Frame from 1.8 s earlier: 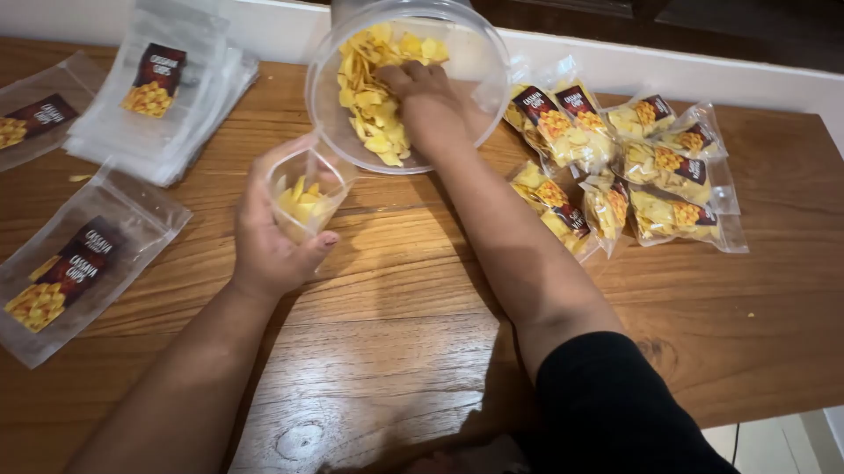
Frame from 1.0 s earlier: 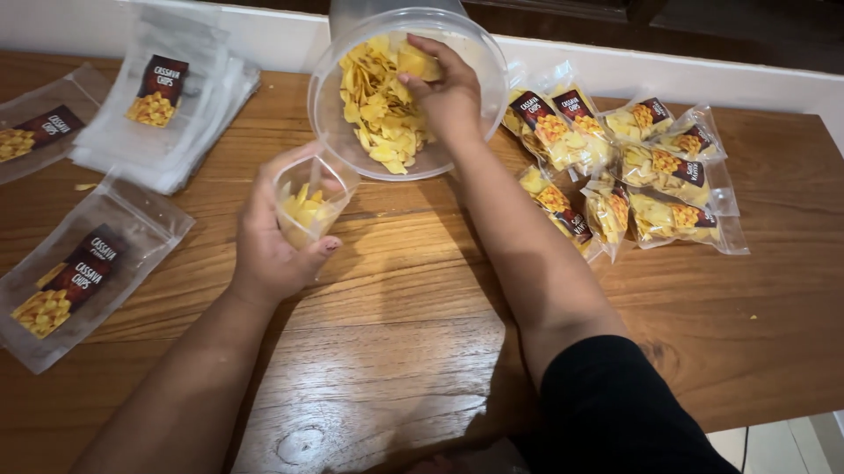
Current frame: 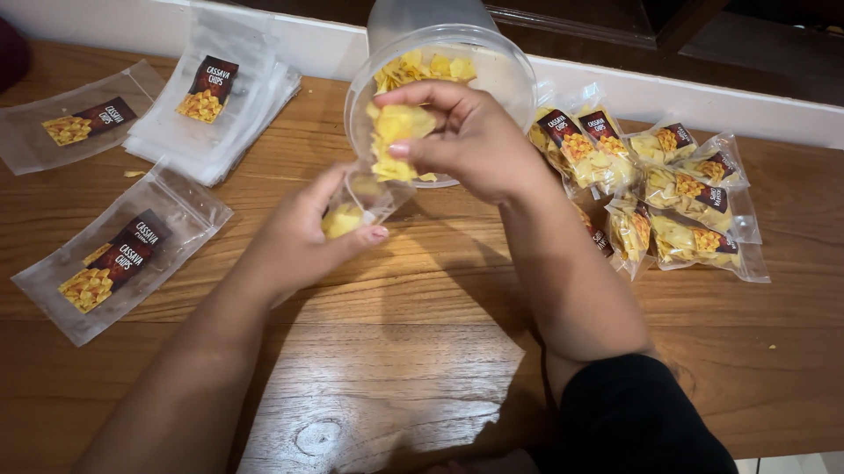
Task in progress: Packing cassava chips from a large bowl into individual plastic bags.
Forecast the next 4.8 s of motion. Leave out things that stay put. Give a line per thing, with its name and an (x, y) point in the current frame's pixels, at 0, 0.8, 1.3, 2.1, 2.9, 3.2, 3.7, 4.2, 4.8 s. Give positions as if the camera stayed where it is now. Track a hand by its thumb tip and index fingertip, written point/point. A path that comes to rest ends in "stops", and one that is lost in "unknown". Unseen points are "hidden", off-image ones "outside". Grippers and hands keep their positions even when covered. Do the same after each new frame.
clear zip bag of chips: (351, 216) (338, 218) (358, 234) (381, 255) (195, 186) (213, 201) (328, 254) (328, 236) (347, 246)
handful of yellow chips: (400, 134) (377, 186) hidden hidden hidden hidden hidden hidden hidden
single yellow chip: hidden (302, 163) (302, 163) (302, 163) hidden hidden (413, 135) hidden hidden
left hand: (386, 235)/(378, 172) (367, 227)/(376, 172) (383, 256)/(396, 190) (411, 285)/(418, 222) (130, 147)/(190, 61) (100, 136)/(191, 60) (328, 200)/(385, 214) (311, 182)/(367, 177) (331, 192)/(387, 190)
right hand: (391, 153)/(378, 105) (373, 201)/(367, 161) (359, 293)/(341, 272) (396, 294)/(418, 283) (288, 218)/(266, 166) (315, 217)/(303, 205) (430, 122)/(443, 115) (427, 166)/(424, 126) (432, 134)/(429, 103)

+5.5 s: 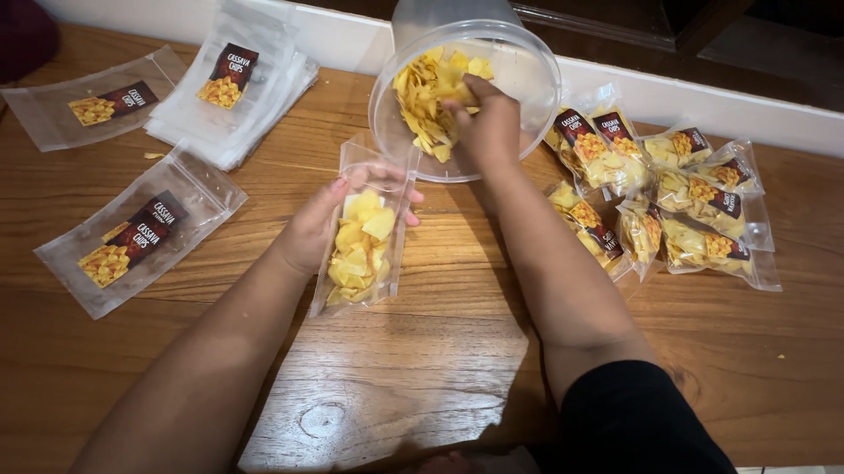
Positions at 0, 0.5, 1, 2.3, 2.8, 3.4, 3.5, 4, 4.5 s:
clear zip bag of chips: (364, 234) (366, 233) (376, 259) (368, 291) (365, 274) (366, 302) (370, 299) (398, 280) (402, 287)
handful of yellow chips: (456, 95) (455, 96) (436, 159) hidden hidden hidden hidden hidden hidden
left hand: (348, 181)/(403, 181) (353, 178)/(408, 185) (394, 206)/(435, 201) (407, 230)/(435, 231) (376, 216)/(413, 186) (414, 245)/(440, 246) (413, 237)/(443, 227) (410, 220)/(447, 230) (418, 225)/(453, 245)
right hand: (447, 103)/(461, 77) (447, 107)/(449, 84) (448, 183)/(434, 153) (417, 290)/(416, 284) (415, 250)/(385, 242) (426, 301)/(386, 298) (430, 296)/(390, 291) (441, 164)/(439, 108) (438, 130)/(425, 92)

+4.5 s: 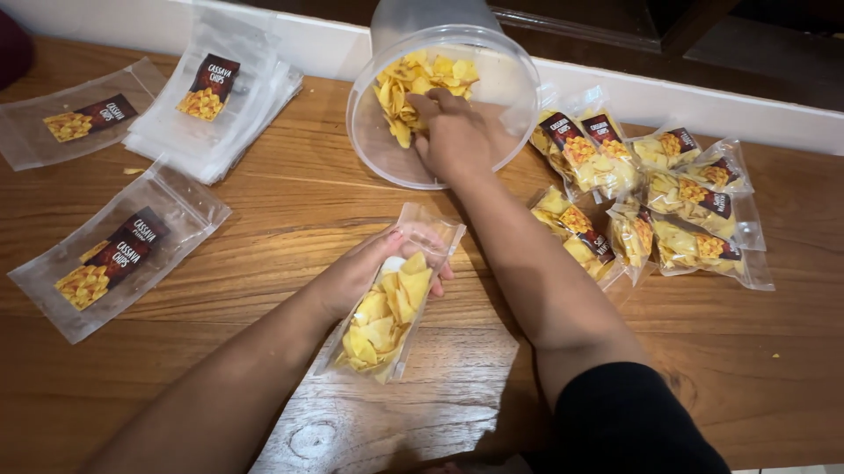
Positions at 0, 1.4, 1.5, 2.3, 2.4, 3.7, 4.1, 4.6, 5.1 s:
clear zip bag of chips: (390, 298) (395, 302) (394, 303) (353, 271) (349, 277) (354, 296) (351, 307) (375, 313) (376, 313)
handful of yellow chips: hidden (444, 86) (441, 87) (410, 158) (405, 190) hidden hidden hidden hidden
left hand: (404, 234)/(441, 253) (407, 238)/(442, 255) (408, 236)/(445, 252) (358, 200)/(408, 213) (360, 203)/(411, 227) (382, 238)/(416, 200) (387, 243)/(424, 220) (404, 252)/(437, 262) (407, 254)/(440, 259)
right hand: (424, 136)/(410, 98) (433, 96)/(455, 76) (432, 91)/(446, 75) (418, 171)/(400, 139) (410, 208)/(385, 178) (399, 271)/(371, 274) (389, 287)/(441, 283) (436, 169)/(439, 173) (408, 127)/(413, 115)

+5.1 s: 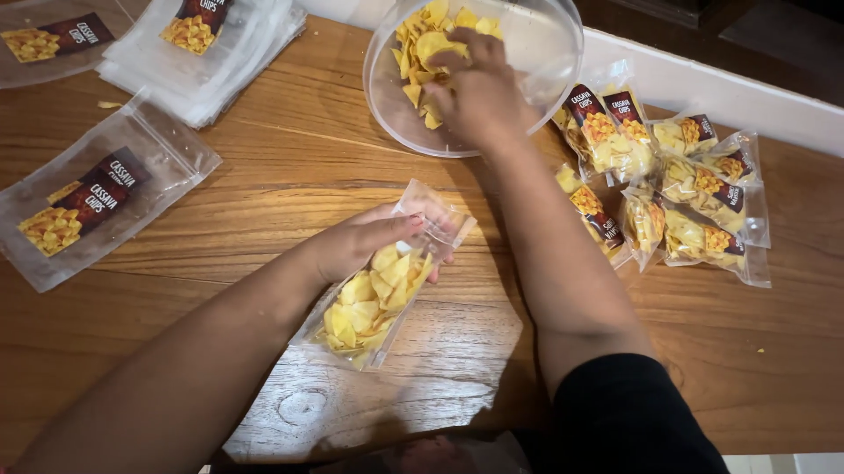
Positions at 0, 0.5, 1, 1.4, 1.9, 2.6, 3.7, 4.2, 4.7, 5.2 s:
clear zip bag of chips: (382, 284) (379, 279) (365, 262) (352, 249) (352, 258) (365, 275) (377, 279) stops
large clear plastic tub: (473, 66) (473, 66) (473, 66) (473, 66) (473, 66) (473, 66) (498, 65) (485, 62) stops
pinch of yellow chips: hidden hidden (456, 48) (441, 97) (401, 225) hidden hidden hidden hidden hidden
left hand: (422, 225)/(453, 232) (416, 217)/(448, 225) (395, 188)/(430, 205) (376, 169)/(416, 190) (381, 178)/(429, 203) (408, 183)/(431, 228) (404, 178)/(447, 220) (405, 177)/(435, 218) stops
right hand: (426, 85)/(430, 72) (475, 49)/(499, 15) (470, 47)/(467, 37) (456, 96)/(467, 67) (420, 208)/(407, 204) (405, 260)/(396, 235) (502, 45)/(487, 32) (458, 61)/(464, 24) (474, 12)/(481, 9) (463, 106)/(454, 75)

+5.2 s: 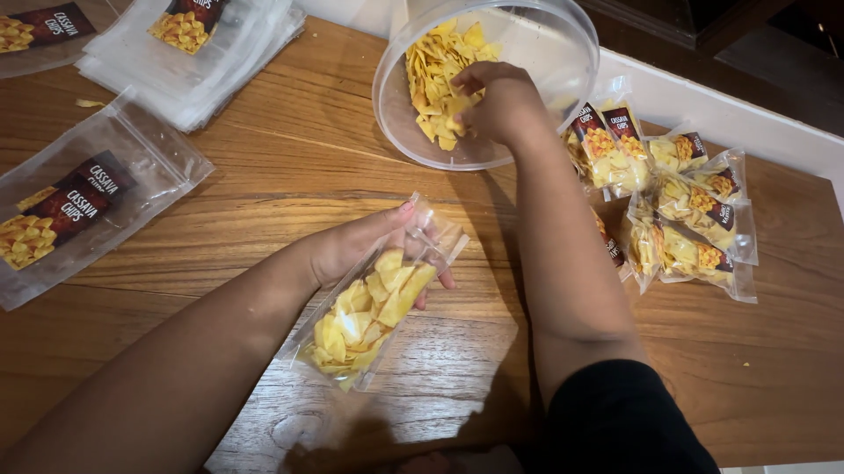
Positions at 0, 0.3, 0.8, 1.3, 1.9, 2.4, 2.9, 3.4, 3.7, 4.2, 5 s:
clear zip bag of chips: (376, 300) (376, 298) (375, 301) (372, 300) (374, 271) (366, 274) (353, 284) (364, 289) (357, 304) (386, 322) (386, 321)
large clear plastic tub: (485, 78) (485, 78) (454, 61) (469, 62) (481, 88) (481, 88) (481, 88) (481, 88) (481, 88) (481, 88) (490, 82)
handful of yellow chips: hidden hidden hidden hidden (463, 125) (444, 185) (393, 217) hidden hidden hidden hidden
left hand: (413, 198)/(437, 244) (413, 200)/(433, 241) (420, 203)/(455, 261) (418, 202)/(461, 251) (381, 170)/(449, 216) (384, 191)/(447, 218) (379, 181)/(453, 206) (399, 197)/(446, 253) (405, 209)/(445, 253) (430, 250)/(478, 286) (433, 250)/(475, 283)
right hand: (465, 121)/(456, 89) (444, 60)/(447, 22) (390, 49)/(403, 16) (416, 44)/(421, 30) (464, 152)/(465, 114) (456, 207)/(449, 186) (396, 219)/(409, 212) (444, 237)/(413, 255) (463, 197)/(440, 228) (436, 180)/(444, 155) (453, 152)/(450, 161)

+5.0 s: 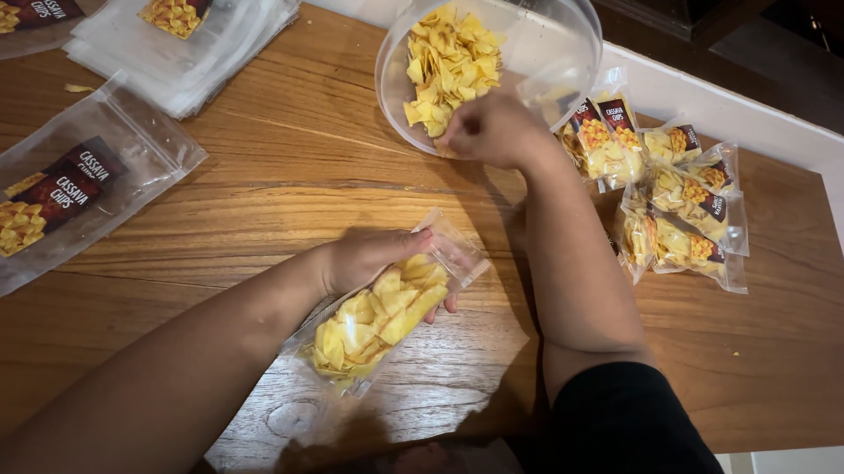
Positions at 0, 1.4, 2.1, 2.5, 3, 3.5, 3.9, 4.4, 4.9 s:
clear zip bag of chips: (384, 307) (384, 302) (386, 301) (380, 264) (371, 272) (374, 298) (367, 285) (368, 276) (368, 277)
large clear plastic tub: (488, 66) (513, 72) (512, 73) (491, 71) stops
handful of yellow chips: hidden hidden hidden (496, 38) (452, 189) (447, 233) (424, 218) (438, 224) (452, 209)
left hand: (431, 235)/(472, 269) (433, 228)/(466, 273) (427, 224)/(469, 265) (391, 183)/(455, 214) (400, 187)/(456, 205) (417, 218)/(456, 245) (407, 221)/(450, 251) (398, 209)/(442, 228) (393, 216)/(451, 220)
right hand: (451, 141)/(448, 150) (471, 52)/(481, 45) (484, 22)/(492, 17) (483, 50)/(486, 42) (455, 207)/(443, 178) (450, 254)/(439, 223) (408, 241)/(420, 209) (430, 223)/(451, 208) (476, 214)/(479, 201)

